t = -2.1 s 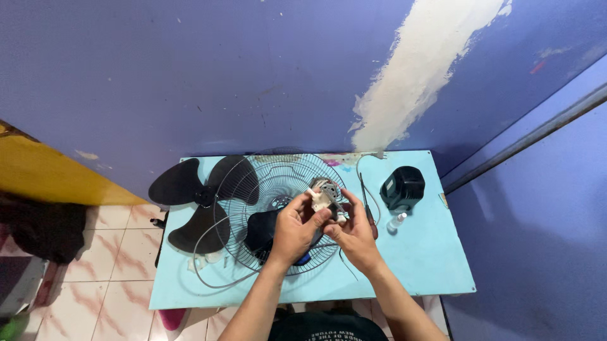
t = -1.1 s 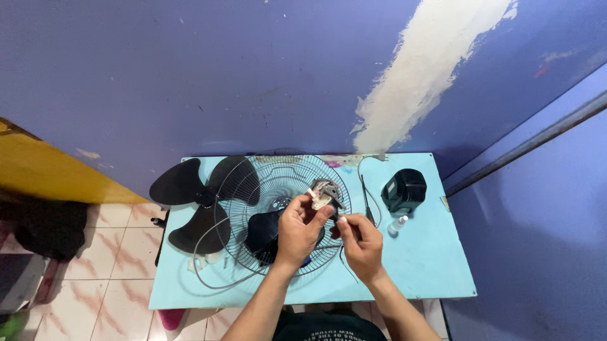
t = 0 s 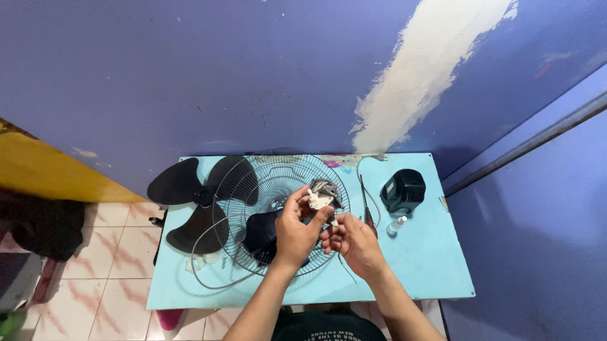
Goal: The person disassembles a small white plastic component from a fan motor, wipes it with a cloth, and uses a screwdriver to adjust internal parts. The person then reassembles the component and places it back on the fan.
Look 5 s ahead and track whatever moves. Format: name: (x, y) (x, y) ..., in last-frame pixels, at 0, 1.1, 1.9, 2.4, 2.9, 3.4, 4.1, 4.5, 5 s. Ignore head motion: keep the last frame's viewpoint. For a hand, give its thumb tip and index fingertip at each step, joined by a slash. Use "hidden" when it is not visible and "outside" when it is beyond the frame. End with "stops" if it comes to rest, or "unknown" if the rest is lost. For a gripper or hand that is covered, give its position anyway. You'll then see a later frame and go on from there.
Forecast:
motor end cap with white plastic gearbox: (322, 202) (324, 203) (322, 200) (322, 201) (317, 203) (304, 208) (304, 214) (317, 207) (339, 203)
left hand: (330, 208)/(310, 186) (330, 207)/(321, 196) (326, 208)/(318, 196) (328, 210)/(316, 196) (329, 213)/(310, 199) (311, 218)/(287, 204) (305, 232)/(296, 191) (320, 223)/(314, 190) (340, 218)/(331, 186)
right hand: (346, 216)/(331, 220) (346, 220)/(336, 221) (348, 221)/(346, 215) (346, 226)/(340, 226) (330, 231)/(321, 231) (314, 227)/(307, 223) (310, 229)/(305, 222) (333, 220)/(336, 201) (341, 216)/(347, 193)

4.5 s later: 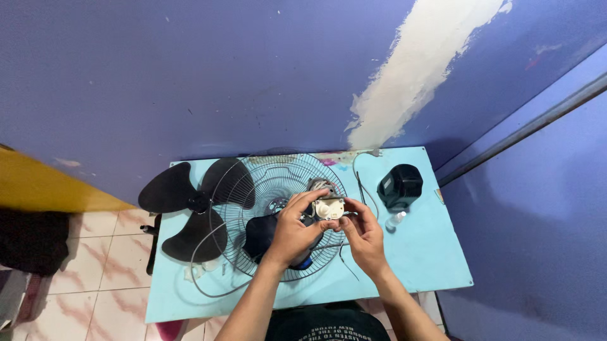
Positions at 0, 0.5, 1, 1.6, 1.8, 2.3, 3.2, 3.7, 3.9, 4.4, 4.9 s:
motor end cap with white plastic gearbox: (328, 208) (351, 203) (353, 203) (343, 206) (336, 207) (275, 214) (280, 213) (298, 212) (306, 205) (320, 200) (323, 205)
dark gray cloth with blue strap: (303, 260) hidden hidden hidden hidden (299, 247) (309, 256) (344, 236) (350, 229) (351, 245) (357, 243)
left hand: (335, 225)/(327, 192) (355, 218)/(344, 187) (343, 212)/(336, 198) (331, 208)/(341, 205) (323, 206)/(334, 206) (266, 218)/(269, 212) (268, 214)/(275, 215) (288, 211)/(296, 211) (295, 205)/(303, 205) (306, 202)/(315, 202) (310, 206)/(319, 206)
right hand: (344, 220)/(345, 200) (352, 215)/(355, 192) (354, 216)/(360, 205) (346, 215)/(353, 203) (351, 212)/(349, 204) (300, 241)/(309, 228) (327, 227)/(328, 218) (321, 216)/(311, 205) (330, 212)/(321, 199) (342, 214)/(334, 205) (352, 207)/(348, 197)

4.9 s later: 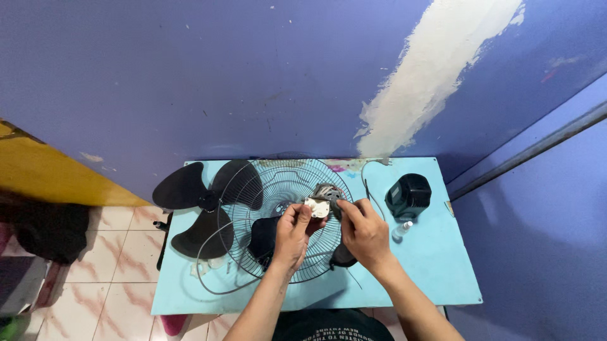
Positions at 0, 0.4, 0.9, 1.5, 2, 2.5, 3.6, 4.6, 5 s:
dark gray cloth with blue strap: (345, 246) (343, 246) (338, 259) (367, 219) (368, 212) (348, 233) (343, 237) (340, 246) (337, 270)
left hand: (304, 208)/(314, 208) (313, 209)/(314, 209) (309, 208)/(310, 207) (315, 207)/(313, 204) (322, 209)/(318, 207) (320, 209)/(319, 209) (298, 200)/(322, 211) (311, 202)/(323, 210) (311, 203)/(318, 215)
right hand: (344, 211)/(340, 201) (338, 216)/(331, 202) (335, 229)/(327, 217) (332, 221)/(330, 204) (341, 211)/(337, 204) (342, 211)/(339, 205) (341, 224)/(340, 209) (335, 231)/(330, 221) (346, 227)/(338, 221)

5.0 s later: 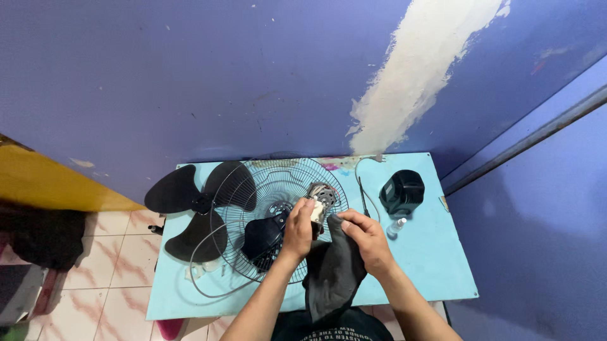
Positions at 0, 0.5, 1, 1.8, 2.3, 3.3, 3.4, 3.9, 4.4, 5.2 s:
motor end cap with white plastic gearbox: (317, 214) (317, 218) (312, 229) (318, 223) (321, 205) (317, 210) (317, 210) (309, 208) (291, 208) (290, 210)
dark gray cloth with blue strap: (335, 270) (353, 250) (355, 243) (352, 251) (370, 264) (376, 263) stops
red-handled screwdriver: (365, 207) (365, 207) (365, 207) (365, 207) (365, 207) (401, 206) (407, 205) (444, 199) (381, 221) (358, 228)
left hand: (307, 203)/(315, 214) (314, 215)/(320, 212) (307, 210)/(316, 224) (309, 210)/(322, 216) (334, 213)/(320, 197) (326, 211)/(313, 203) (327, 212)/(311, 203) (322, 212)/(306, 197) (302, 213)/(288, 197) (303, 215)/(288, 198)
right hand: (343, 225)/(335, 220) (353, 218)/(348, 209) (352, 222)/(341, 216) (358, 227)/(346, 218) (356, 239)/(358, 237) (365, 228)/(376, 223) (370, 225)/(379, 223) (396, 219)/(406, 206) (400, 210)/(407, 195) (393, 210)/(413, 197)

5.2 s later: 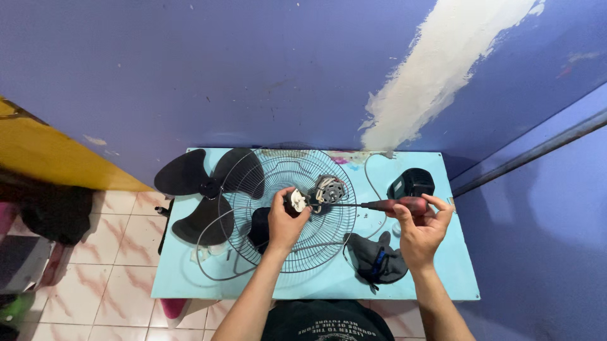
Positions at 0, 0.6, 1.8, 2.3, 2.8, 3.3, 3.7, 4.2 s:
red-handled screwdriver: (374, 206) (380, 197) (387, 186) stops
right hand: (399, 207)/(421, 196) (404, 205)/(426, 188) (416, 199)/(430, 184) (414, 196)/(434, 187) (416, 197)/(432, 185) (418, 193)/(436, 189) (416, 197)/(431, 188) (412, 196)/(433, 185)

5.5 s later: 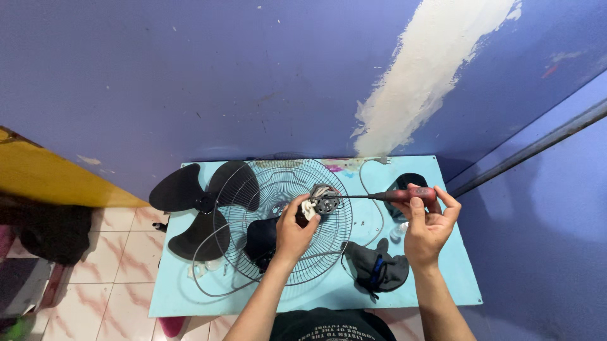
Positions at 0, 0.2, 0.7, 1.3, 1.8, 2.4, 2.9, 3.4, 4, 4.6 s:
left hand: (318, 217)/(308, 195) (318, 216)/(307, 194) (313, 218)/(302, 195) (313, 221)/(304, 198) (314, 225)/(306, 201) (316, 227)/(308, 205) (317, 227)/(311, 207) (317, 227)/(310, 203) stops
right hand: (416, 199)/(434, 187) (415, 199)/(434, 186) (417, 197)/(427, 188) (419, 196)/(428, 183) (416, 192)/(425, 182) (415, 191)/(424, 176) (415, 193)/(427, 179) (416, 187)/(429, 181) (416, 182)/(427, 174) (414, 183)/(427, 170)

